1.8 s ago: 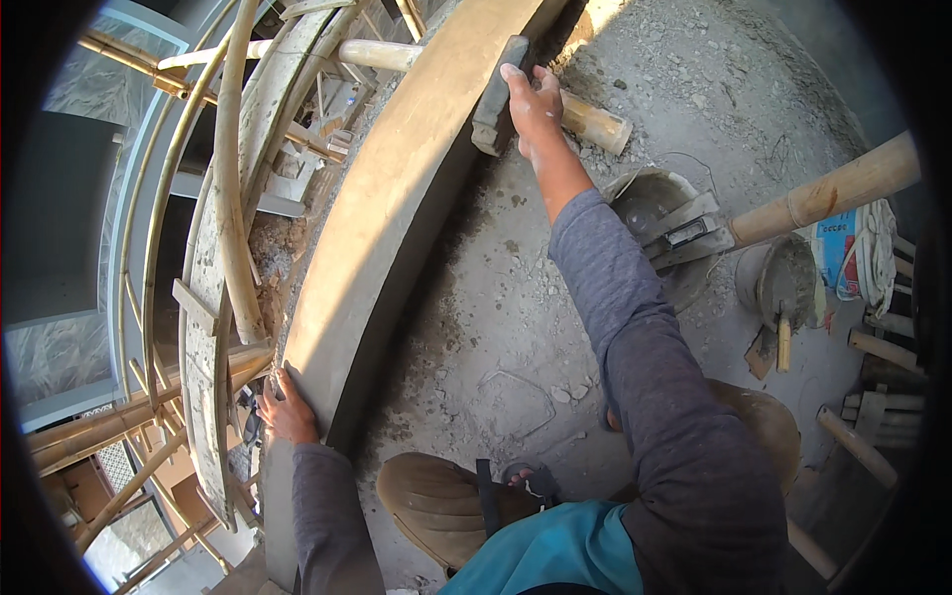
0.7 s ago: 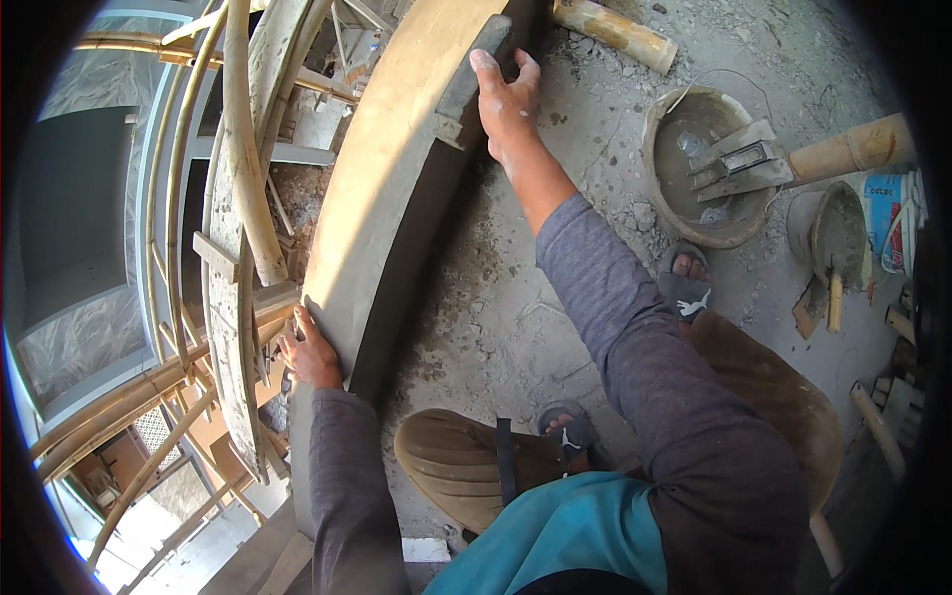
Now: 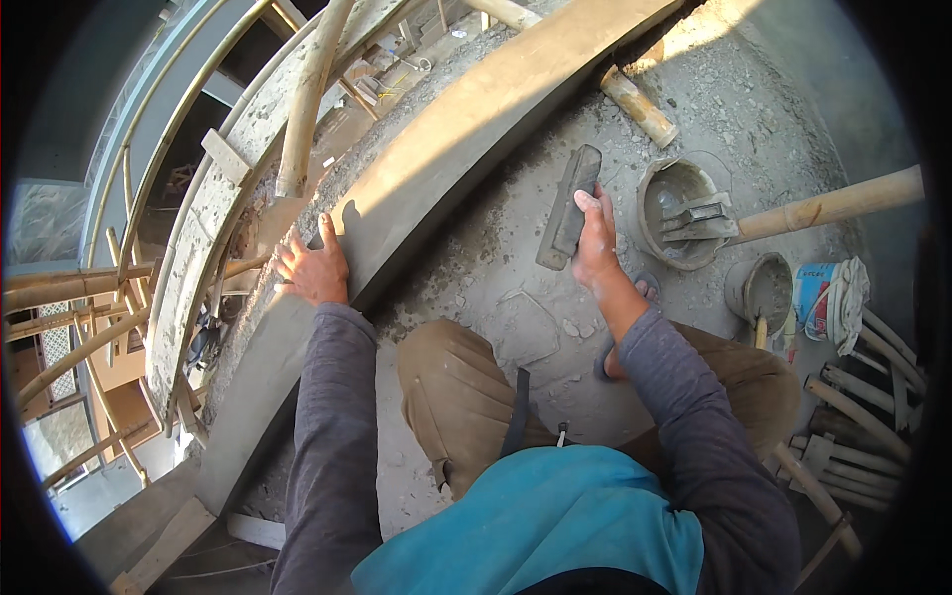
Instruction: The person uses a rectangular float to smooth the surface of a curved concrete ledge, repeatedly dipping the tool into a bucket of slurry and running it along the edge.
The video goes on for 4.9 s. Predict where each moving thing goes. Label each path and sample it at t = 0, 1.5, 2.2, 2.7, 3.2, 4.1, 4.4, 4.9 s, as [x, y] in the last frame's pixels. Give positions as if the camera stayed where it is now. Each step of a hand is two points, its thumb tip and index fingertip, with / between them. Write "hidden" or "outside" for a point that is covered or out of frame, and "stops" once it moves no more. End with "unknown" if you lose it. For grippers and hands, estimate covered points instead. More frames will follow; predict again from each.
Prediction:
grey ribbed rectangular float: [568, 207] [562, 97] [800, 335] [758, 313] [764, 324] [534, 199] [496, 192] [488, 197]
left hand: [328, 213]/[292, 226] [341, 214]/[302, 226] [307, 227]/[281, 225] [281, 227]/[268, 218] [289, 221]/[274, 221] [332, 214]/[290, 232] [339, 210]/[297, 229] [345, 209]/[302, 226]
right hand: [581, 187]/[586, 177] [547, 100]/[563, 74] [822, 325]/[806, 317] [760, 289]/[758, 298] [780, 306]/[768, 310] [560, 228]/[523, 176] [518, 216]/[481, 172] [502, 228]/[478, 175]

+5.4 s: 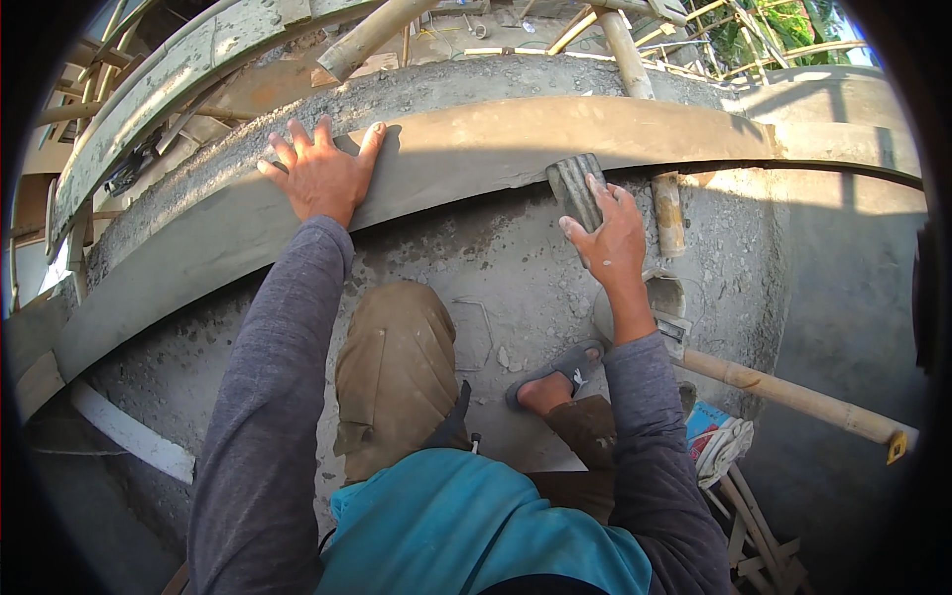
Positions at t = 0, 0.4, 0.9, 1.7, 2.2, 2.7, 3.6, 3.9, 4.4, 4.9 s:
grey ribbed rectangular float: [582, 201] [458, 228] [473, 223] [494, 231] [481, 231] [593, 202] [593, 201] [499, 219] [510, 224] [480, 209]
right hand: [569, 220]/[592, 175] [462, 261]/[466, 204] [471, 255]/[483, 200] [482, 266]/[493, 214] [470, 267]/[482, 214] [563, 212]/[592, 181] [580, 208]/[608, 178] [500, 248]/[519, 201] [507, 253]/[526, 207] [473, 238]/[496, 192]

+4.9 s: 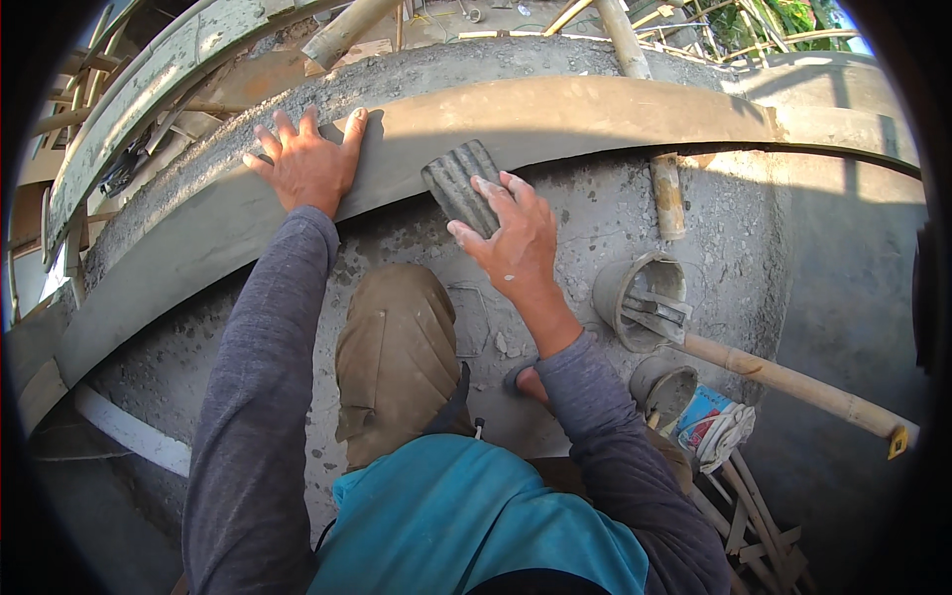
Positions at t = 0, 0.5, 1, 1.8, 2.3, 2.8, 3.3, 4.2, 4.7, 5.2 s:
grey ribbed rectangular float: [469, 193] [463, 205] [425, 235] [627, 286] [625, 279] [475, 202] [480, 181] [562, 161] [515, 211] [606, 170]
left hand: [360, 113]/[305, 104] [348, 111]/[308, 102] [350, 109]/[316, 101] [339, 111]/[293, 103] [347, 110]/[296, 103] [339, 109]/[292, 101] [332, 111]/[285, 102] [327, 111]/[282, 104] [337, 112]/[288, 104] unknown
right hand: [462, 224]/[484, 176] [456, 236]/[472, 187] [430, 270]/[439, 218] [623, 292]/[627, 279] [617, 276]/[640, 257] [509, 190]/[504, 199] [522, 164]/[512, 184] [602, 154]/[589, 166] [540, 195]/[550, 209] [595, 187]/[612, 141]

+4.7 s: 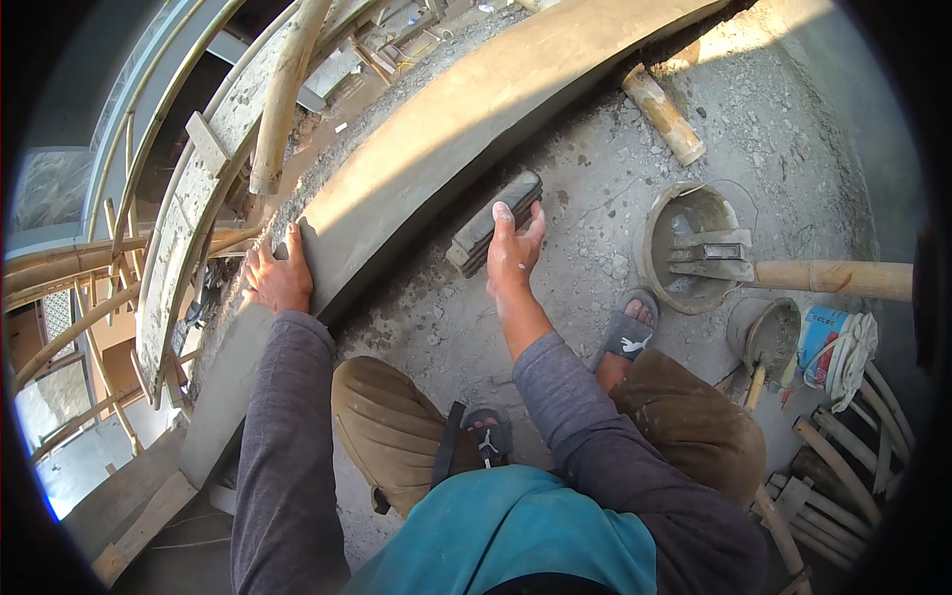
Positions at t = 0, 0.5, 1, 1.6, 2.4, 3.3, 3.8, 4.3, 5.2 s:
grey ribbed rectangular float: [492, 223] [539, 137] [536, 116] [523, 130] [490, 159] [398, 245] [380, 253] [437, 191] [424, 209]
right hand: [501, 197]/[533, 200] [540, 161]/[525, 104] [531, 134]/[532, 84] [518, 150]/[519, 94] [485, 189]/[481, 135] [406, 275]/[391, 222] [387, 280]/[375, 227] [424, 221]/[430, 166] [430, 235]/[426, 180]

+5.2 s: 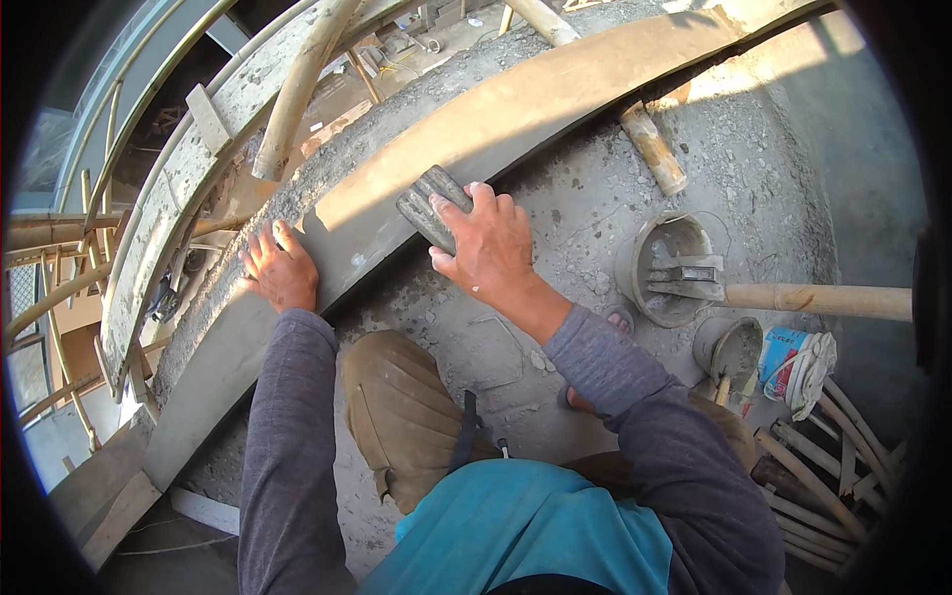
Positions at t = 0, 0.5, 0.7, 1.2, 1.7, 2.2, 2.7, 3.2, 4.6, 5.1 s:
grey ribbed rectangular float: [443, 213] [595, 110] [521, 148] [695, 211] [644, 257] [570, 304] [534, 172] [487, 196] [456, 193] [411, 244]
left hand: [283, 222]/[266, 217] [280, 220]/[262, 218] [273, 227]/[257, 228] [267, 222]/[252, 225] [279, 215]/[264, 219] [283, 212]/[268, 217] [284, 214]/[269, 223] [289, 215]/[272, 222] [265, 207]/[251, 211] [219, 277]/[181, 300]
right hand: [446, 239]/[449, 185] [578, 128]/[597, 93] [524, 170]/[533, 128] [691, 221]/[700, 195] [644, 274]/[648, 251] [569, 307]/[569, 262] [554, 155]/[551, 156] [507, 170]/[500, 175] [478, 183]/[495, 191] [428, 232]/[448, 234]

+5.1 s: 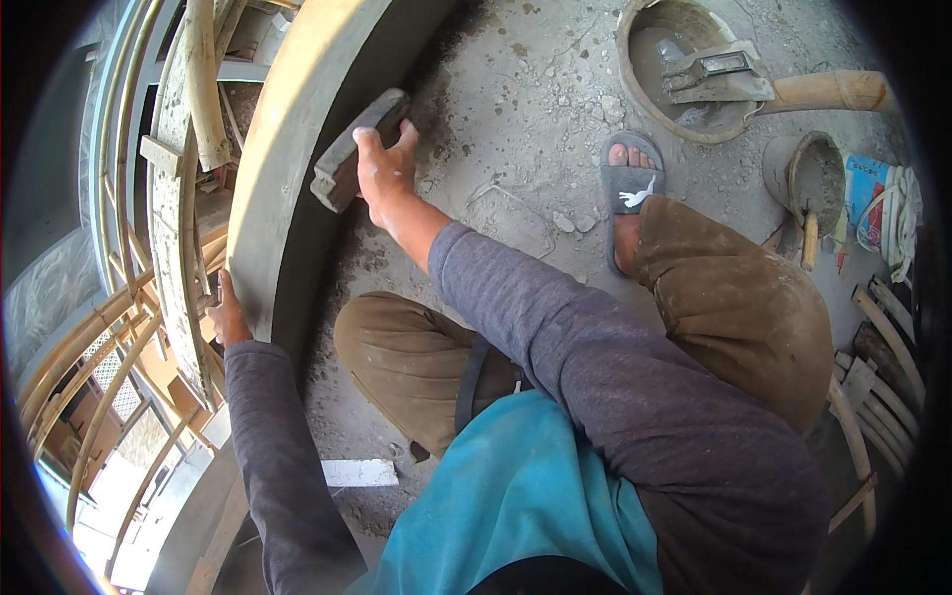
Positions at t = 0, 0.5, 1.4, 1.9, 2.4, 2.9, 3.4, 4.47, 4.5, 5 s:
grey ribbed rectangular float: [357, 149] [337, 182] [317, 205] [399, 37] [409, 54] [325, 193] [378, 76] [369, 206] [387, 188] [691, 38]
left hand: [226, 265]/[211, 299] [250, 279]/[216, 304] [256, 278]/[247, 298] [257, 278]/[246, 302] [257, 279]/[245, 305] [257, 280]/[244, 306] [258, 277]/[245, 303] [260, 274]/[247, 294] [261, 272]/[249, 292] [267, 275]/[245, 300]
right hand: [359, 129]/[403, 121] [331, 176]/[379, 141] [317, 229]/[343, 158] [380, 53]/[438, 1] [383, 79]/[440, 22] [335, 211]/[349, 142] [366, 75]/[423, 60] [364, 195]/[413, 177] [382, 177]/[430, 158] [686, 59]/[677, 4]

